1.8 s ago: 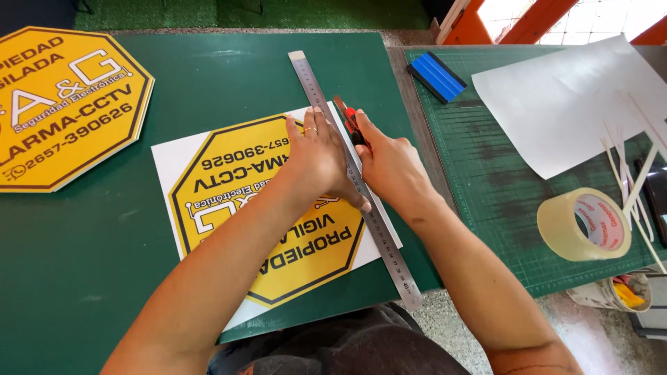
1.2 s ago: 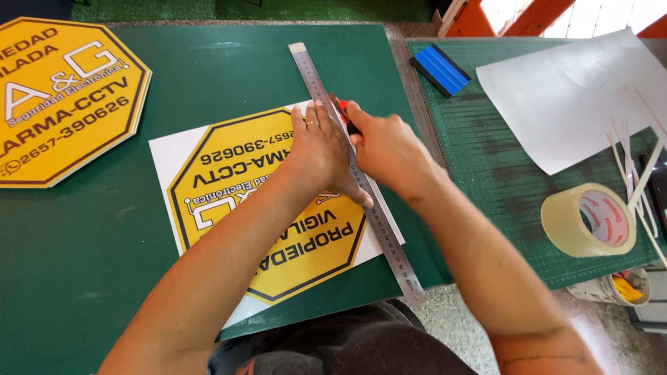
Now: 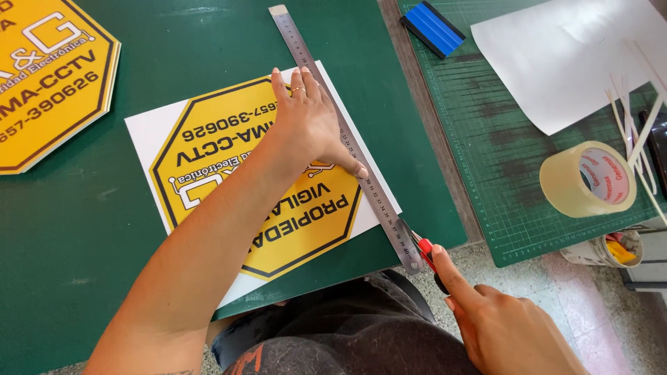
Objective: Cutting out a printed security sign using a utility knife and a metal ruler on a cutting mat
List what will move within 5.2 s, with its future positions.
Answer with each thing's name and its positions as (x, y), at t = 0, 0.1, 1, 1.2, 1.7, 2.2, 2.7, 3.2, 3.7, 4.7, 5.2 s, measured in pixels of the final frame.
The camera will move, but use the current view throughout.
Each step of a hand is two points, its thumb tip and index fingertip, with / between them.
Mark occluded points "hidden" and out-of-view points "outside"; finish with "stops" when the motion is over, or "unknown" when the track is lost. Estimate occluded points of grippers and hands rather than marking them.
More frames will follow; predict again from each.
red and black utility knife: (434, 262) (438, 258) (337, 89) (334, 89) (355, 127) (420, 241) (460, 218) (340, 84) (336, 92) (343, 110) (408, 224)
left hand: (367, 177)/(318, 80) (367, 177)/(319, 80) (368, 177)/(318, 88) (368, 177)/(320, 87) (358, 175)/(318, 86) (367, 178)/(319, 84) (366, 178)/(321, 87) (366, 178)/(319, 91) (367, 181)/(323, 90) (356, 149)/(322, 85) (366, 179)/(317, 83)
right hand: (456, 307)/(440, 246) (462, 307)/(441, 245) (345, 109)/(337, 73) (342, 109)/(333, 74) (369, 154)/(352, 112) (440, 284)/(418, 224) (479, 260)/(471, 188) (347, 105)/(344, 68) (340, 106)/(330, 69) (354, 129)/(339, 95) (423, 266)/(405, 205)

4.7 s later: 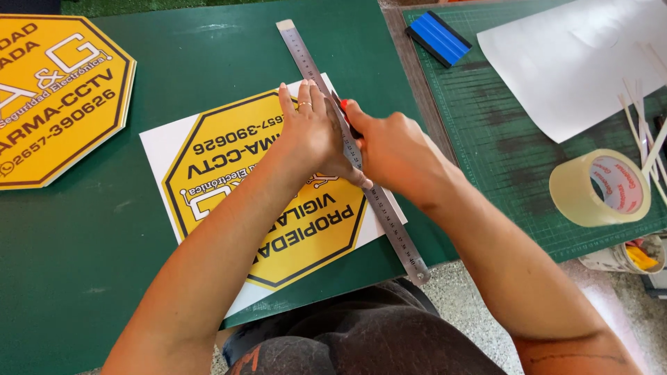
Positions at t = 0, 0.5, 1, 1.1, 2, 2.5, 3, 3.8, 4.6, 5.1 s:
yellow security sign on square white board: (270, 190) (270, 190) (270, 190) (270, 190) (272, 187) (269, 187) (264, 96) (313, 215) (304, 205) (304, 208)
metal ruler: (352, 151) (351, 146) (350, 143) (350, 140) (367, 123) (412, 107) (424, 111) stops
red and black utility knife: (351, 122) (417, 235) (443, 269) (453, 264) (518, 172) stops
left hand: (364, 159)/(330, 97) (374, 189)/(325, 95) (373, 186)/(327, 96) (373, 186)/(328, 96) (354, 132)/(361, 120) (347, 110)/(311, 86) (337, 22)/outside (338, 301)/(323, 287) (328, 297)/(318, 284) (376, 297)/(372, 291)
right hand: (362, 141)/(347, 108) (433, 277)/(414, 216) (464, 315)/(441, 253) (479, 306)/(456, 240) (414, 214)/(411, 175) (435, 184)/(441, 157) (402, 93)/(381, 75) (368, 291)/(344, 278) (353, 296)/(337, 279) (391, 287)/(390, 285)

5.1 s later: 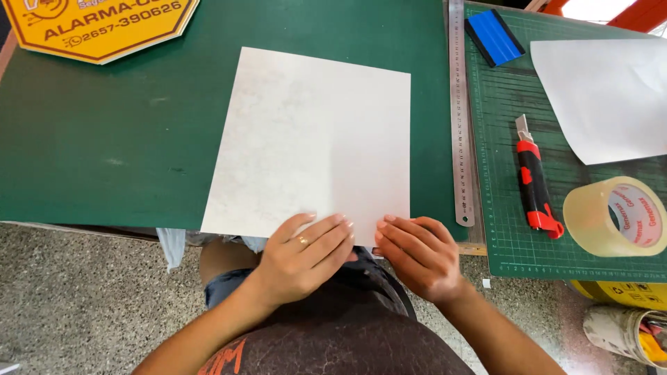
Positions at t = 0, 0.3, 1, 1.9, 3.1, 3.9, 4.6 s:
yellow security sign on square white board: (316, 144) (316, 143) (319, 141) (272, 161) (285, 136) stops
red and black utility knife: (535, 181) (535, 181) (535, 181) hidden (379, 74) (368, 60) (367, 62)
left hand: (358, 247)/(356, 242) (362, 239)/(361, 232) (363, 239)/(359, 231) (415, 32)/(403, 48) (338, 148)/(315, 62) (347, 143)/(327, 60) (347, 144)/(326, 60)
right hand: (375, 245)/(375, 246) (378, 243)/(377, 239) (378, 241)/(379, 242) (474, 225)/(490, 198) (374, 104)/(369, 63) (371, 85)/(362, 49) (368, 86)/(358, 51)

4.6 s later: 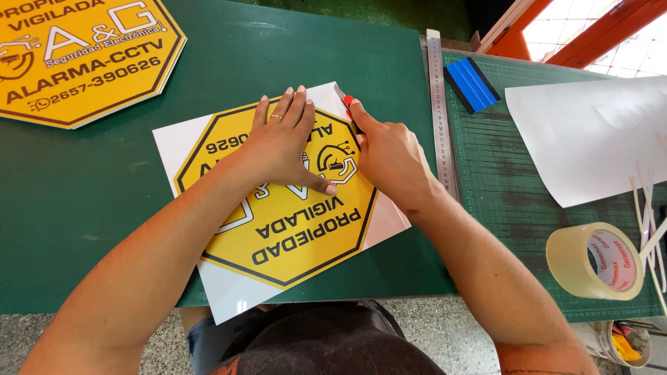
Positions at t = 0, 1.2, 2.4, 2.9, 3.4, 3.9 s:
red and black utility knife: (355, 118) (381, 174) (492, 235) (358, 121) (356, 122) (355, 126)
right hand: (357, 140)/(345, 104) (389, 203)/(381, 161) (490, 273)/(491, 210) (360, 142)/(353, 105) (356, 144)/(346, 106) (359, 145)/(354, 112)

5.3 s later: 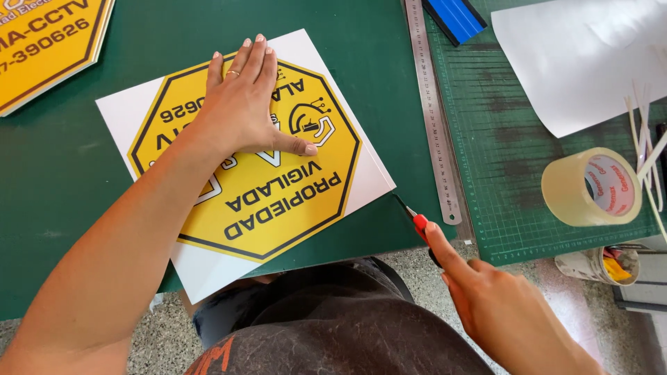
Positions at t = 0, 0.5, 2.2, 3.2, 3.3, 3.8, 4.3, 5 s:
yellow security sign on square white board: (246, 156) (243, 157) (488, 7) (264, 166) (264, 164) (262, 163) (271, 168) (274, 168)
red and black utility knife: (430, 240) (513, 167) (510, 158) stops
left hand: (318, 153)/(274, 50) (347, 167)/(359, 118) outside (330, 252)/(317, 237) (328, 251)/(318, 237) (325, 247)/(316, 240) (302, 261)/(294, 254) (297, 268)/(299, 254)
right hand: (448, 282)/(431, 222) (500, 196)/(511, 153) (523, 56)/(498, 34) (358, 240)/(337, 234) (359, 238)/(337, 235) (360, 232)/(336, 236) (368, 236)/(351, 239) (324, 248)/(307, 248)

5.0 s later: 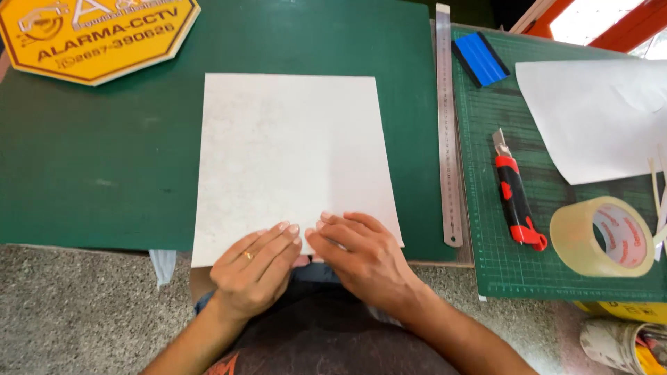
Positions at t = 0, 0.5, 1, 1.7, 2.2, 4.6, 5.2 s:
yellow security sign on square white board: (294, 164) (291, 163) (293, 164) (293, 162) (295, 158) (195, 13) (287, 157)
metal ruler: (447, 125) (447, 125) (447, 125) (447, 125) (447, 125) (447, 125) (450, 140)
left hand: (296, 256)/(301, 246) (297, 248)/(300, 243) (283, 256)/(278, 234) (252, 264)/(250, 246) (242, 232)/(244, 231) (60, 67)/(90, 56) (168, 158)/(114, 115)

